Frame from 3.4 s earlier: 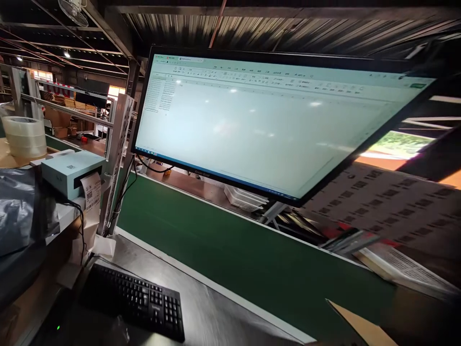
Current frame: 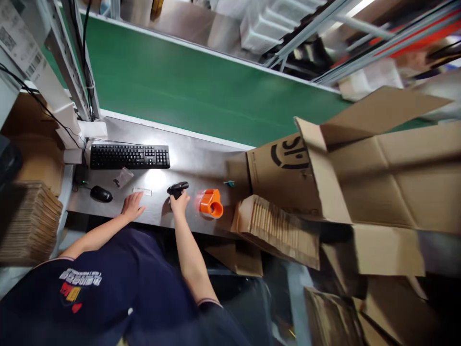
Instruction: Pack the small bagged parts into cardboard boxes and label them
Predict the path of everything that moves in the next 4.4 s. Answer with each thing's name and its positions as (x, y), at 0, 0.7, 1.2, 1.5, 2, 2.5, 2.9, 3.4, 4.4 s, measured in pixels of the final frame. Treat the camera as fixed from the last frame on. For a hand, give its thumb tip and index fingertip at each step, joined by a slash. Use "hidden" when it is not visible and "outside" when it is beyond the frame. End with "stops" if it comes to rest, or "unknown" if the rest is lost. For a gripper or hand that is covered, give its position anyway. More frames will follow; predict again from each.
black barcode scanner: (177, 189) (197, 197) stops
small white barcode slip: (143, 192) (158, 192) (159, 211) (171, 199) (178, 188) (171, 188) hidden hidden hidden
small clear bag of parts: (123, 178) (123, 178) (131, 174) (152, 177) (171, 184) (178, 187) (181, 187) (198, 188) (205, 184)
left hand: (143, 205)/(143, 192) (154, 191)/(152, 191) (132, 176)/(127, 169) (153, 180)/(146, 168) (171, 192)/(169, 178) (177, 194)/(172, 181) (179, 192)/(174, 180) (190, 180)/(182, 184) (202, 159)/(192, 164)
right hand: (173, 196)/(183, 190) (163, 194)/(162, 189) (162, 214)/(160, 200) (168, 197)/(168, 196) (177, 187)/(179, 186) (177, 186)/(180, 186) (175, 186)/(171, 192) (186, 184)/(188, 181) (198, 168)/(193, 170)

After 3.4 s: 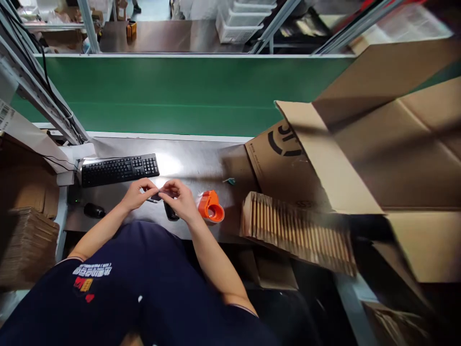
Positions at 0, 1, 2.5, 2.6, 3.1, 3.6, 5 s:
small clear bag of parts: (154, 196) (157, 191) (161, 196) (161, 196) (160, 190) (166, 190) hidden
left hand: (159, 188)/(157, 193) (165, 167)/(162, 172) (173, 174)/(160, 180) (173, 173)/(160, 181) (169, 170)/(159, 176) (157, 162)/(158, 170) unknown
right hand: (157, 193)/(162, 189) (160, 176)/(162, 178) (168, 183)/(175, 187) (168, 182)/(175, 186) (173, 177)/(172, 178) (176, 181)/(173, 188) (274, 212)/(266, 209)

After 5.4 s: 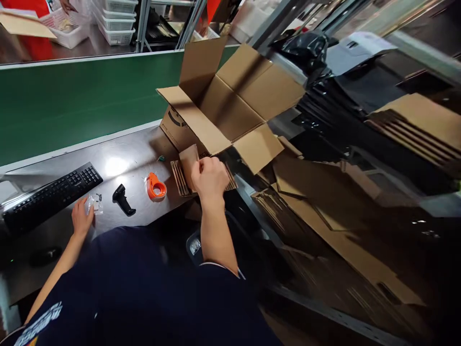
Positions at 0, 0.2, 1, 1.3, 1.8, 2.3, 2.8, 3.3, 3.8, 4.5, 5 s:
small cardboard box: (190, 165) (137, 181) (103, 223) (102, 229) (106, 231) (105, 228) (107, 227) (98, 233) (96, 233) (98, 233) (90, 235)
orange tape dispenser: (156, 187) (156, 187) (156, 187) (156, 187) (156, 187) (151, 191) (130, 196) (107, 231) (105, 230) (104, 231) (101, 228)
left hand: (93, 204)/(89, 196) (95, 202)/(88, 188) (74, 225)/(87, 216) (82, 231)/(91, 216) (92, 247)/(93, 231) (90, 231)/(92, 229) (93, 228)/(89, 219) (89, 227)/(92, 225) (81, 231)/(82, 236) (91, 234)/(96, 223) (98, 243)/(97, 222)
right hand: (196, 163)/(195, 164) (158, 183)/(158, 182) (111, 220)/(110, 218) (111, 224)/(119, 221) (123, 231)/(115, 223) (141, 204)/(146, 196) (134, 204)/(135, 201) (115, 236)/(120, 230) (113, 237)/(120, 233) (111, 237)/(120, 231) (108, 236)/(115, 233)

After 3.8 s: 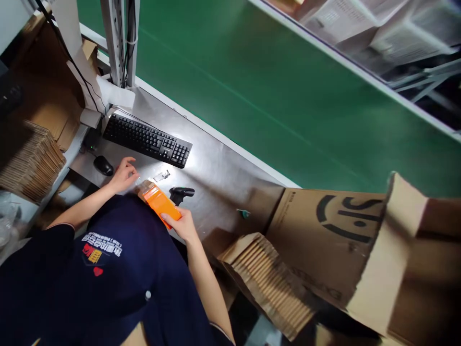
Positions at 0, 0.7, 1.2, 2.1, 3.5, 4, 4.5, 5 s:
small clear bag of parts: (162, 176) (162, 176) (162, 176) (162, 176) (166, 173) (167, 180) (172, 180) (150, 191)
orange tape dispenser: (161, 204) (161, 206) (162, 202) (166, 207) (210, 216) stops
left hand: (139, 176)/(136, 179) (142, 185)/(148, 180) (142, 199)/(152, 182) (141, 196)/(152, 183) unknown
right hand: (159, 213)/(161, 214) (159, 213)/(165, 215) (159, 211)/(161, 212) (165, 214)/(164, 214) (166, 178)/(164, 169) (168, 184)/(166, 171) (168, 178)/(166, 178) (164, 192)/(166, 185)

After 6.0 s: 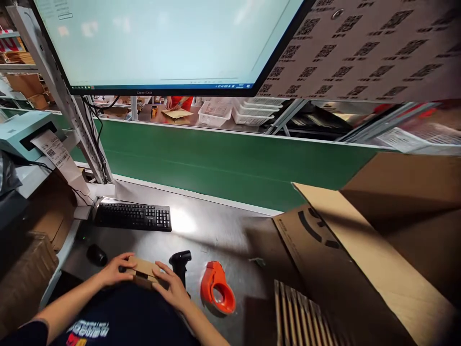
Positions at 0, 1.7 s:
small cardboard box: (146, 273) (135, 269)
left hand: (133, 279)/(137, 265) (135, 252)/(137, 259)

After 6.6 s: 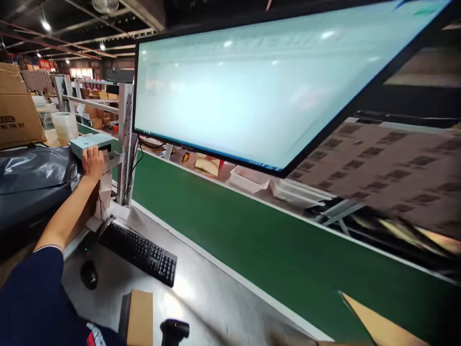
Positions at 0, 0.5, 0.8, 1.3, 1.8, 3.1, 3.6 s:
white shipping label: (105, 163) (103, 163) (128, 181) (160, 284) (142, 313) (145, 316) (145, 304)
left hand: (101, 154)/(105, 152) (99, 152)/(103, 151) (135, 193)/(137, 195) (141, 298)/(138, 294) (132, 308)/(128, 311) (139, 315)/(145, 295) (158, 338)/(159, 292)

